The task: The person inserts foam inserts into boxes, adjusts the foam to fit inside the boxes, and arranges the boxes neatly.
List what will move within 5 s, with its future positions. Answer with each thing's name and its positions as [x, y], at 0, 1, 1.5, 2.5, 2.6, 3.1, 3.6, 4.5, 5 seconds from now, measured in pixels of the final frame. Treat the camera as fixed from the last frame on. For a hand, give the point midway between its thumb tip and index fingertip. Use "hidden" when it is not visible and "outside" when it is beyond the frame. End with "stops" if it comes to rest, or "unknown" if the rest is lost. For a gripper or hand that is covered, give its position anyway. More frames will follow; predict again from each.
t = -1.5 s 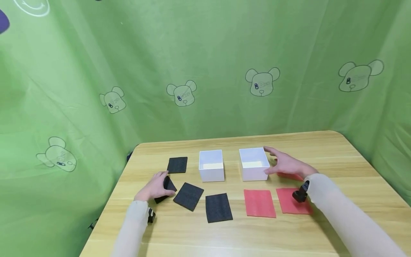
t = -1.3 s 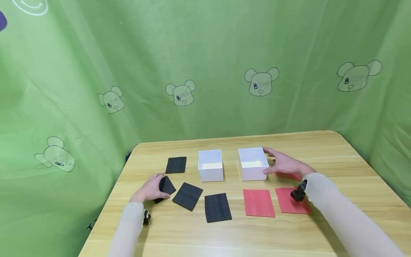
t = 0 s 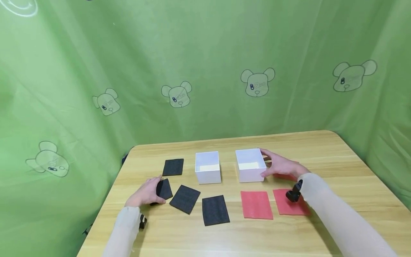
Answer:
black foam square: [162, 191] [166, 169] [181, 161] [220, 156] [223, 156] [234, 158] [243, 160] [249, 162] [249, 162]
left hand: [175, 187] [178, 168] [193, 159] [231, 154] [233, 154] [244, 155] [254, 158] [260, 160] [260, 159]

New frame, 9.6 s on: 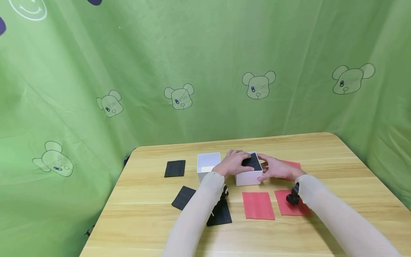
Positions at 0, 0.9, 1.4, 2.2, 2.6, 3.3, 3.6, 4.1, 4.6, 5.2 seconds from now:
left hand: [261, 162] [257, 161] [232, 152] [193, 156] [190, 163] [191, 165] [191, 166] [191, 169] [190, 171] [190, 164]

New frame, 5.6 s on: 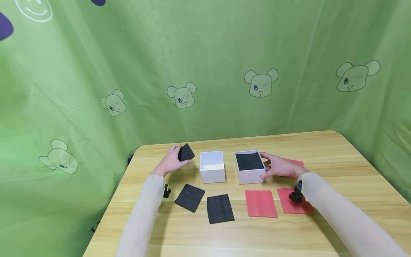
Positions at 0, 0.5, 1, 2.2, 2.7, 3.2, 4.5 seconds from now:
black foam square: [186, 153] [199, 147] [213, 148] [247, 159] [252, 159] stops
left hand: [197, 152] [210, 146] [224, 147] [257, 158] [261, 158] stops

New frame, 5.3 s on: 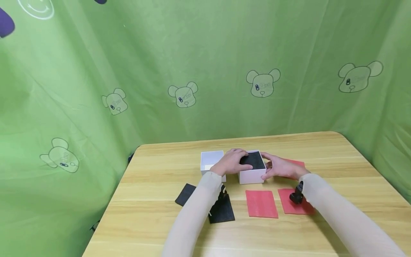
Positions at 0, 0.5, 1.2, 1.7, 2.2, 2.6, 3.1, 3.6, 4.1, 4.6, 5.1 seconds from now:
left hand: [260, 160] [258, 160] [255, 161] [253, 160] [262, 160] [264, 161] [266, 161] [265, 161] [254, 160] [235, 151] [205, 164]

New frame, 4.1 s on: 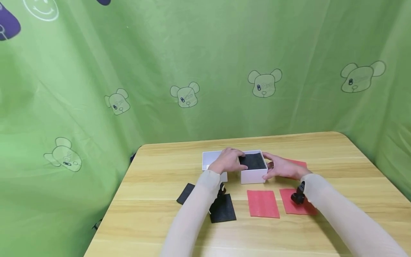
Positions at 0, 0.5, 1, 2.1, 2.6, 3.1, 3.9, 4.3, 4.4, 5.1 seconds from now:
black foam square: [186, 193] [186, 193] [186, 193] [196, 195] [193, 192] [186, 177] [209, 157] [231, 155] [234, 156] [254, 158]
left hand: [256, 160] [236, 151] [206, 164] [205, 195] [205, 191] [198, 176] [220, 157] [242, 156] [245, 156] [265, 159]

